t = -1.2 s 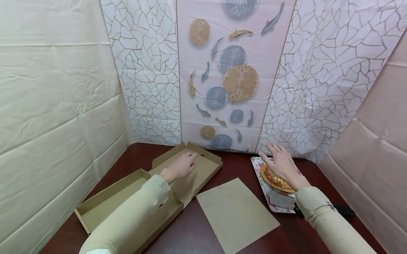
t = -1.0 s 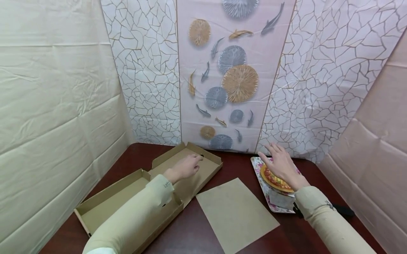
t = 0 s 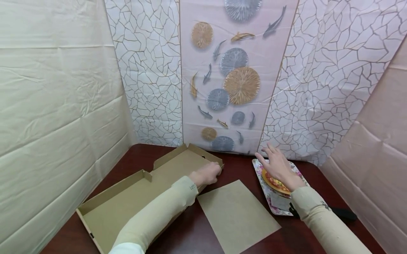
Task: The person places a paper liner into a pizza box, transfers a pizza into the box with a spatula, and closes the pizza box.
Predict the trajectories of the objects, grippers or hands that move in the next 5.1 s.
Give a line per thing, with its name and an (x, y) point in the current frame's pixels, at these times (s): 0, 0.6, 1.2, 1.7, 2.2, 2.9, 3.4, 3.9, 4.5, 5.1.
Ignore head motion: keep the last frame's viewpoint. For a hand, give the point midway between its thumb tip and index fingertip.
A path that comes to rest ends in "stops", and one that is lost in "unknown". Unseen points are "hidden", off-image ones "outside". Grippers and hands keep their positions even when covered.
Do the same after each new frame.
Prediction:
brown paper liner: (238, 215) (238, 215) (238, 215) (238, 215) (239, 215) (241, 215) (241, 213) (241, 215) (240, 212) (231, 204)
left hand: (219, 176) (226, 181) (228, 186) (229, 187) (227, 186) (227, 187) (229, 187) (227, 186) (222, 181) (214, 175)
right hand: (263, 151) (263, 153) (262, 155) (260, 155) (262, 155) (262, 157) (263, 156) (265, 156) (267, 158) (271, 158)

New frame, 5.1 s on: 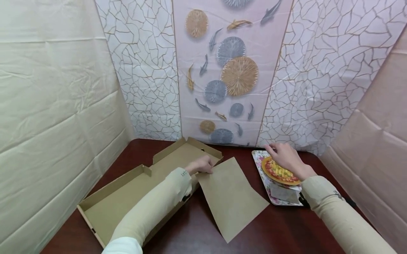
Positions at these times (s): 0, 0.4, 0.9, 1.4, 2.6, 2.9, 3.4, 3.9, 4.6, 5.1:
brown paper liner: (230, 198) (223, 192) (216, 187) (208, 186) (193, 184) (191, 185) (191, 186) (187, 187) (177, 187) (170, 188)
left hand: (213, 169) (206, 165) (198, 162) (191, 162) (178, 163) (177, 164) (177, 165) (174, 165) (164, 167) (157, 168)
right hand: (270, 150) (271, 150) (269, 150) (266, 151) (266, 151) (266, 151) (266, 151) (266, 152) (262, 147) (263, 145)

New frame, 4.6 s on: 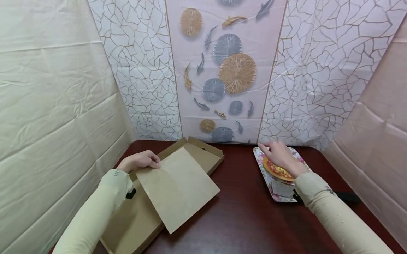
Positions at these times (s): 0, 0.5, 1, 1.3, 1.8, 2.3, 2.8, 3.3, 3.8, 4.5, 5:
brown paper liner: (177, 187) (170, 189) (164, 188) (161, 189) (157, 190) (151, 190) (146, 192) (142, 194) (138, 199) (136, 208) (135, 211)
left hand: (164, 167) (157, 169) (152, 169) (148, 169) (145, 171) (139, 171) (134, 172) (131, 174) (128, 176) (127, 182) (126, 181)

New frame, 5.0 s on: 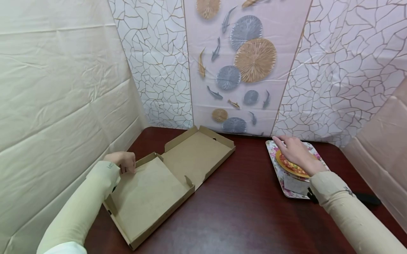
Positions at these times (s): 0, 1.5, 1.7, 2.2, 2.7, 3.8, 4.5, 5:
left hand: (138, 169) (135, 167) (135, 168) (143, 162) (156, 154) (170, 154) (178, 154) (178, 152)
right hand: (278, 136) (278, 138) (278, 138) (279, 138) (284, 140) (295, 147) (306, 153) (313, 158)

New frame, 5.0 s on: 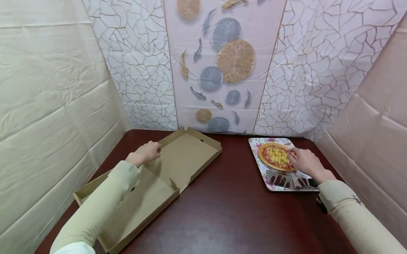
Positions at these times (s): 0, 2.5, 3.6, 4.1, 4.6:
left hand: (162, 154) (173, 151) (185, 153) stops

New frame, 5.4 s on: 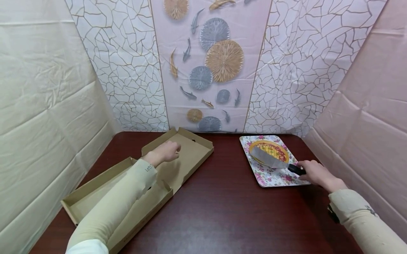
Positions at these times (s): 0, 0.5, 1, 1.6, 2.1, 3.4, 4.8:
metal spatula with black handle: (285, 165) (283, 164) (281, 162) (275, 157) (271, 154) (262, 153) (255, 151)
left hand: (182, 154) (185, 153) (191, 152) (201, 153) (211, 155) (227, 162) (250, 157)
right hand: (299, 173) (297, 171) (293, 170) (287, 166) (284, 163) (277, 163) (269, 162)

